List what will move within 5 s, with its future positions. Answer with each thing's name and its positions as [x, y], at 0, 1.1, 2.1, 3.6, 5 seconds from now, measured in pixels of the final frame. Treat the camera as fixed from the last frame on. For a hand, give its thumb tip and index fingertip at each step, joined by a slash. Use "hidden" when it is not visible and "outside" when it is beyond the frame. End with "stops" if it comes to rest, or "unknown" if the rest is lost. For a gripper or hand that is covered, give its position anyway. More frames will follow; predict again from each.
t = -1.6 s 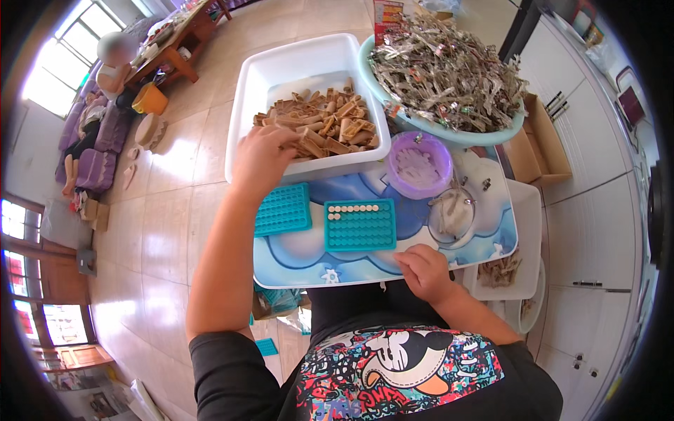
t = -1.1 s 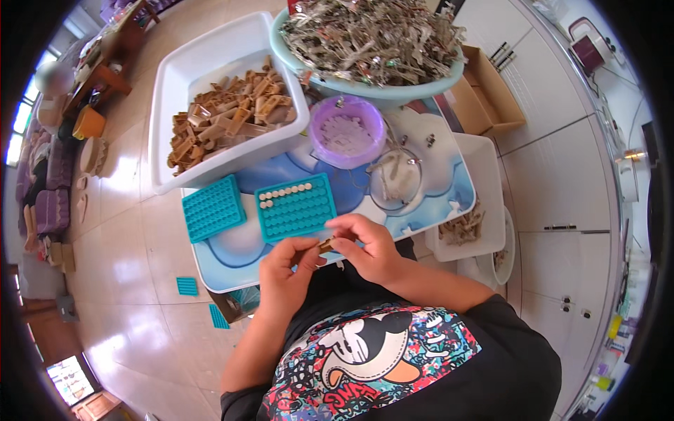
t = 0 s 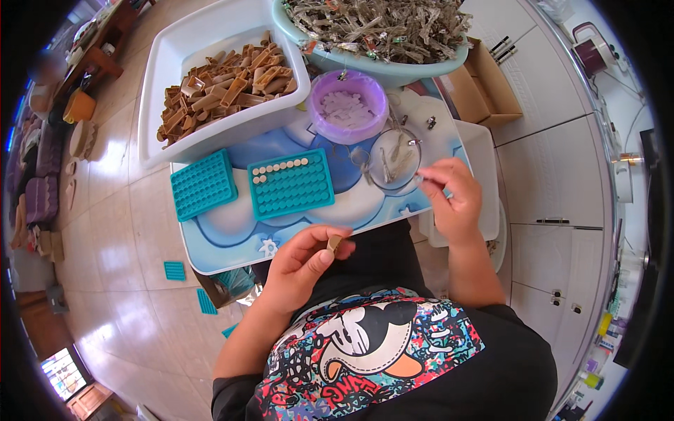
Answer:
brown plastic casing base: [334, 244] [339, 246] [326, 246] [304, 232] [299, 225]
wire light string with switch module: [413, 177] [336, 223] [325, 240] [314, 250] [315, 252]
left hand: [332, 253]/[345, 237] [338, 254]/[337, 234] [313, 233]/[331, 219] [289, 223]/[297, 214] [286, 217]/[298, 209]
right hand: [423, 180]/[428, 170] [350, 225]/[353, 219] [338, 235]/[334, 229] [325, 253]/[331, 248] [314, 165]/[312, 160]

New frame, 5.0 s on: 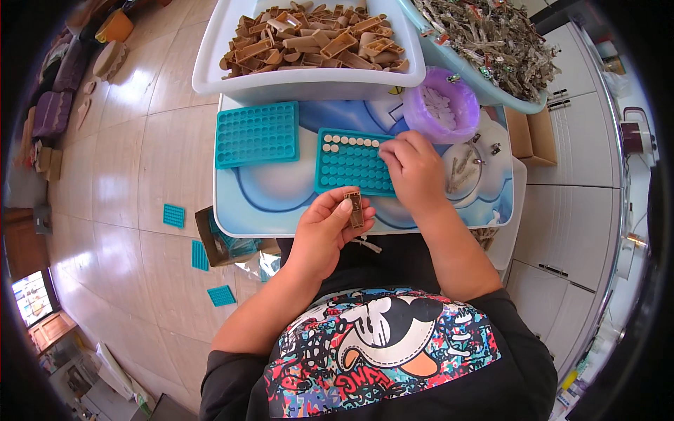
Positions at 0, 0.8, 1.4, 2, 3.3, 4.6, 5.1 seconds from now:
brown plastic casing base: [355, 209] [358, 208] [356, 209] [355, 210] [357, 210] [347, 216] [347, 222]
wire light string with switch module: [364, 241] [364, 239] [364, 241] [365, 242] [366, 242] [353, 253] [359, 258]
silver button battery: [375, 143] [376, 144] [362, 197] hidden hidden hidden hidden
silver button battery: [368, 142] [368, 142] [368, 142] [368, 142] [358, 200] hidden hidden
right hand: [386, 152]/[388, 146] [381, 150]/[381, 143] [370, 198]/[374, 194] [366, 207]/[363, 200] [367, 201]/[371, 196] [324, 57]/[346, 32] [392, 174]/[409, 153]

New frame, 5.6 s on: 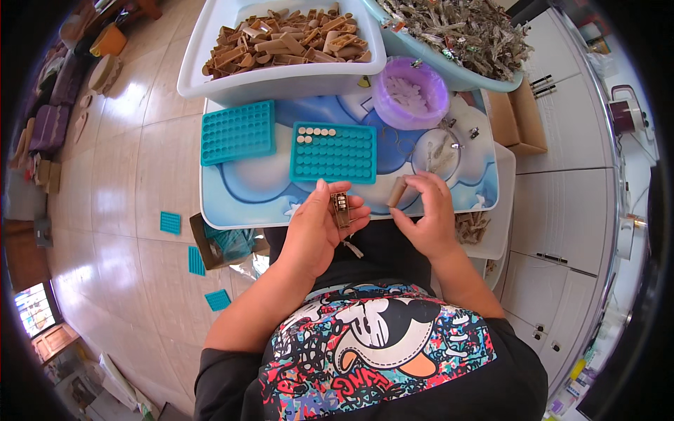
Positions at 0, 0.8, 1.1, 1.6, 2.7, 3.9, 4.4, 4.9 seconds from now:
brown plastic casing base: [340, 209] [341, 217] [349, 213] [366, 218] [375, 208] [340, 213] [348, 215] [340, 211]
wire light string with switch module: [352, 247] [351, 253] [351, 253] hidden hidden [331, 255] [342, 254] [339, 254]
brown plastic casing cover: [397, 193] [350, 216] [354, 211] [369, 215] [377, 205] [343, 212] [350, 214] [341, 212]
left hand: [321, 184]/[346, 185] [322, 183]/[360, 191] [361, 216]/[353, 187] [368, 230]/[363, 206] [367, 217]/[364, 205] [335, 197]/[350, 186] [346, 202]/[358, 190] [333, 194]/[350, 186]
right hand: [398, 209]/[411, 180] [363, 236]/[362, 194] [366, 235]/[366, 193] [377, 224]/[374, 201] [391, 204]/[377, 191] [408, 96]/[405, 90] [404, 100]/[402, 92] [414, 94]/[417, 94]

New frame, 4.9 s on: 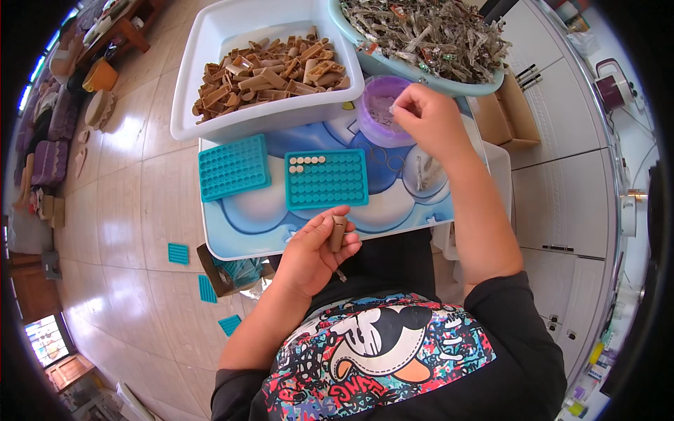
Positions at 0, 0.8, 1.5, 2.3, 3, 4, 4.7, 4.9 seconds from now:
brown plastic casing base: [337, 234] [342, 236] [340, 232] [344, 240] [344, 236] [344, 235] [515, 199] [497, 218]
brown plastic casing cover: [338, 234] [343, 235] [341, 231] [345, 238] [345, 235] [345, 235] [515, 199] [497, 218]
small clear plastic tab: [393, 109] [406, 100] [347, 215] [350, 224] [351, 224] [348, 219] hidden hidden
left hand: [328, 218]/[345, 208] [334, 222]/[347, 211] [329, 218]/[338, 207] [337, 220]/[348, 209] [336, 221]/[345, 211] [335, 218]/[348, 213] [228, 130]/[228, 116] [189, 88]/[194, 75]
right hand: [396, 111]/[399, 110] [407, 102]/[410, 100] [368, 220]/[359, 212] [363, 232]/[357, 221] [360, 231]/[364, 225] [354, 226]/[361, 218] [513, 200]/[515, 194] [502, 216]/[505, 212]

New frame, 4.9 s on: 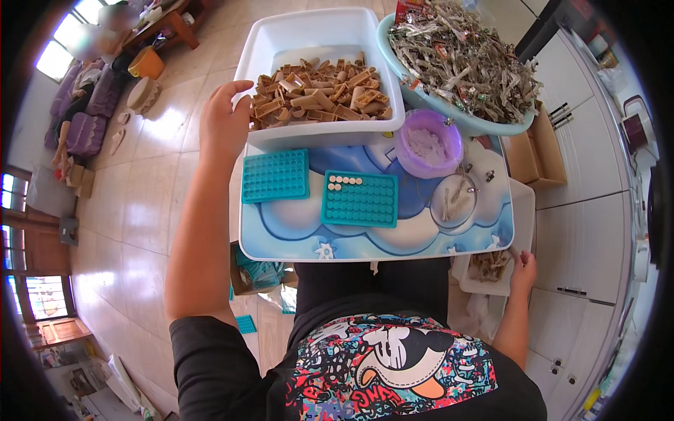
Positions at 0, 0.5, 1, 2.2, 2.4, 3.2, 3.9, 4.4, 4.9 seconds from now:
wire light string with switch module: [490, 175] [490, 175] [490, 175] [490, 175] [490, 175] [490, 175] [490, 175] [492, 180] [422, 239]
left hand: [244, 97]/[249, 85] [262, 92]/[258, 91] [259, 78]/[262, 75] [372, 234]/[383, 228] [376, 237]/[385, 231] [380, 241]/[396, 239] stops
right hand: [520, 255]/[524, 251] [444, 238]/[446, 232] [427, 239]/[427, 234] [480, 200]/[480, 191] [468, 211]/[466, 202] [480, 205]/[485, 197] [481, 201]/[486, 197] [489, 184]/[495, 183] [424, 243]/[423, 230]

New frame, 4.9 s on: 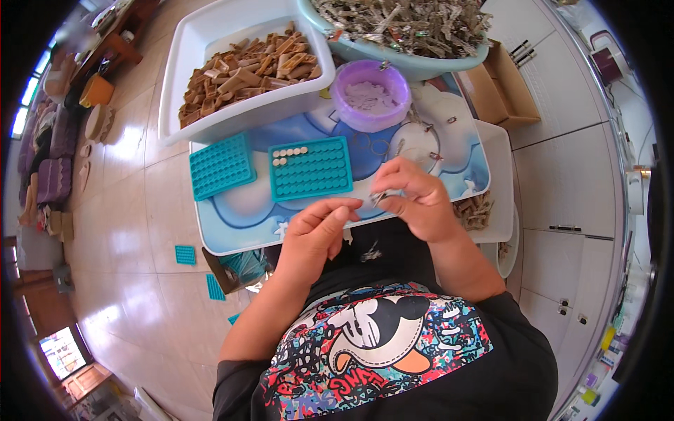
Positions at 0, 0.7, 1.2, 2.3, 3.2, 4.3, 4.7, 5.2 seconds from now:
brown plastic casing base: [329, 226] [310, 226] [312, 230] [322, 233] [325, 222] [302, 212] stops
wire light string with switch module: [378, 198] [335, 215] [338, 215] [330, 204] [322, 238] [309, 223] [315, 230] [315, 231]
left hand: [339, 209]/[350, 204] [329, 218]/[334, 212] [336, 221]/[336, 212] [332, 225]/[324, 212] [308, 209]/[328, 192] [291, 204]/[288, 193] [285, 202]/[289, 192] [286, 203]/[290, 194]
right hand: [382, 201]/[377, 187] [345, 217]/[341, 209] [348, 212]/[345, 203] [343, 204]/[345, 198] [333, 209]/[329, 203] [315, 243]/[323, 225] [329, 235]/[323, 219] [329, 237]/[312, 220]

